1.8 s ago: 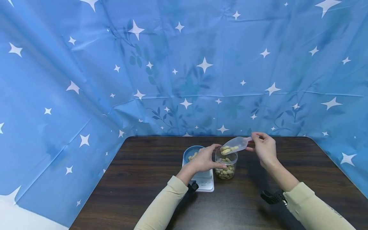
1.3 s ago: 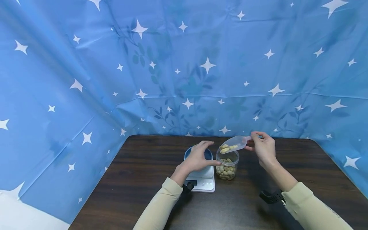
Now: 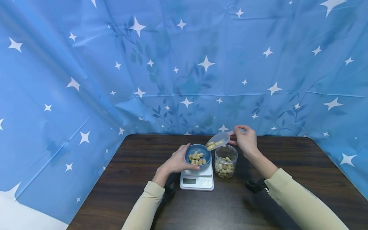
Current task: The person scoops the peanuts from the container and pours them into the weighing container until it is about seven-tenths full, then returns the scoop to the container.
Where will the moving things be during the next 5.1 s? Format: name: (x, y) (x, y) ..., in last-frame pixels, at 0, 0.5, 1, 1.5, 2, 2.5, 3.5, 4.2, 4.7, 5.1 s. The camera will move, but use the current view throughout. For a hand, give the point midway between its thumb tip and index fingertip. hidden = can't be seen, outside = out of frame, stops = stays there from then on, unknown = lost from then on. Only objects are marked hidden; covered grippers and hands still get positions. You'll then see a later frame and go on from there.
clear plastic scoop: (220, 140) (218, 140) (220, 139) (226, 140) (231, 141) (230, 147) (228, 151) (225, 153) (225, 153) (226, 150)
left hand: (197, 155) (198, 156) (198, 156) (200, 151) (212, 150) (224, 152) (228, 155) stops
right hand: (238, 127) (233, 125) (237, 123) (243, 123) (247, 123) (238, 130) (229, 141) (229, 142) (232, 138) (237, 134)

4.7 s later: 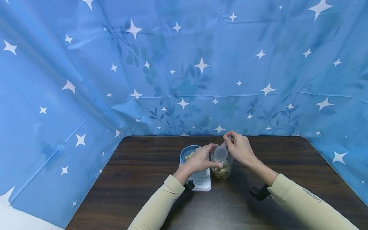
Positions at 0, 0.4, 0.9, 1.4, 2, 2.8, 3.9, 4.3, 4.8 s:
clear plastic scoop: (221, 153) (222, 150) (225, 147) (224, 148) (227, 146) (229, 145) (218, 140) (214, 141) (211, 141)
left hand: (224, 156) (223, 156) (223, 157) (223, 157) (223, 156) (224, 156) (196, 153) (194, 156) (194, 156)
right hand: (228, 138) (233, 134) (239, 130) (240, 132) (245, 133) (248, 135) (237, 129) (233, 129) (226, 126)

